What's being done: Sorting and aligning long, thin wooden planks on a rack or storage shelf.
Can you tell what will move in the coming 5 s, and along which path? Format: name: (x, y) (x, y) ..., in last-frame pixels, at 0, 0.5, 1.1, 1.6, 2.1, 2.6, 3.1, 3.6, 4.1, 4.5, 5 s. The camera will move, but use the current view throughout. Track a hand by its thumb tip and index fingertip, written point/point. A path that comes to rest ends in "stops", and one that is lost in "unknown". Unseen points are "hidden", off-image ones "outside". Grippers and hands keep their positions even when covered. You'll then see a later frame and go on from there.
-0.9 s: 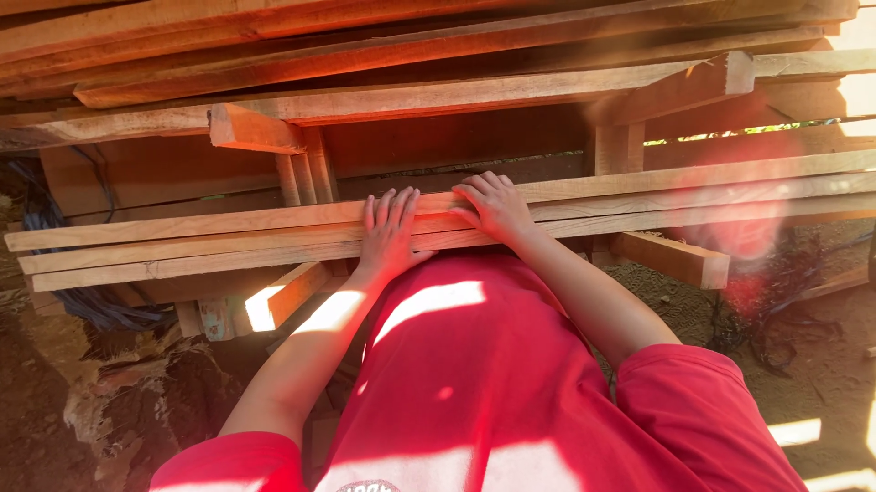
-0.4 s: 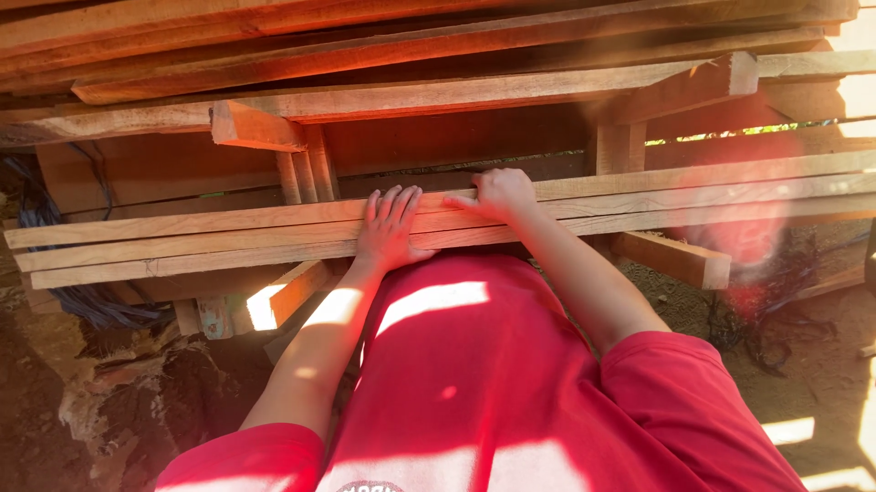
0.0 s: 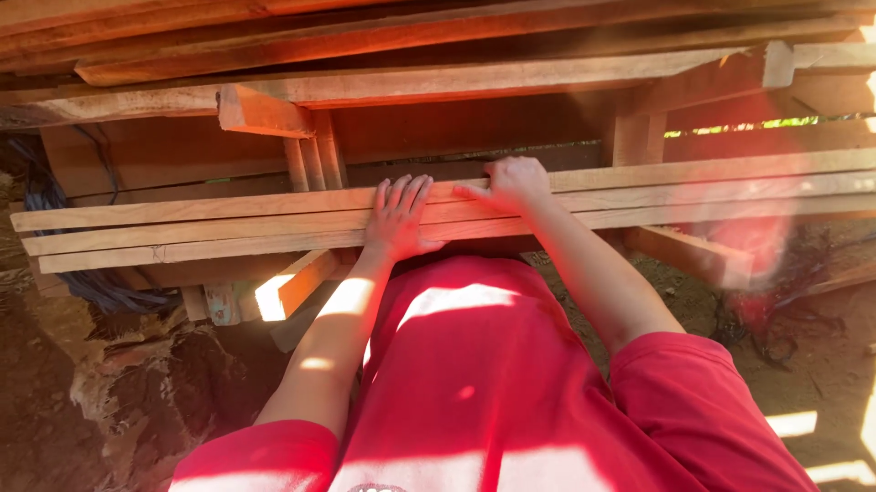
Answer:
left hand: (442, 244)/(430, 178) (443, 243)/(432, 179) (430, 242)/(422, 173) (438, 238)/(426, 169) (440, 247)/(430, 180) (432, 224)/(412, 184) (417, 222)/(418, 195) (416, 230)/(417, 203) (418, 234)/(418, 201) (427, 235)/(416, 219) (426, 233)/(426, 207)
right hand: (463, 192)/(496, 182) (486, 183)/(493, 182) (485, 174)/(491, 181) (476, 185)/(483, 161) (468, 201)/(489, 175) (475, 215)/(484, 192) (503, 217)/(498, 191) (501, 222)/(498, 197) (501, 224)/(500, 193) (492, 232)/(500, 210) (492, 227)/(489, 200)

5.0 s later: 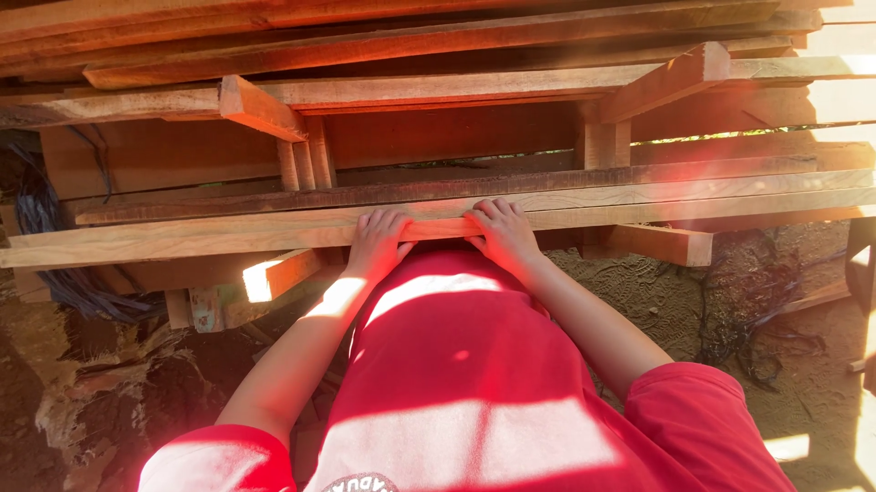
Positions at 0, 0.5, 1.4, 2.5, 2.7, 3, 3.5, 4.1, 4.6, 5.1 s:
brown wooden plank with tapered end: (438, 40) (438, 40) (438, 40) (426, 44) (433, 69) (433, 139) (443, 150) (444, 155) (446, 183) (443, 188)
left hand: (409, 247)/(410, 222) (417, 250)/(414, 225) (420, 204)/(407, 213) (345, 77)/(335, 57) (358, 103)/(328, 99) (362, 160)/(357, 155) (391, 176)/(389, 152) (442, 213)/(409, 148) (448, 245)/(415, 179) (428, 256)/(420, 204)
right hand: (473, 241)/(469, 215) (463, 244)/(464, 220) (455, 198)/(464, 189) (525, 72)/(546, 44) (540, 96)/(565, 97) (519, 151)/(528, 135) (504, 168)/(505, 142) (455, 157)/(476, 154) (455, 184)/(475, 178) (455, 198)/(472, 176)

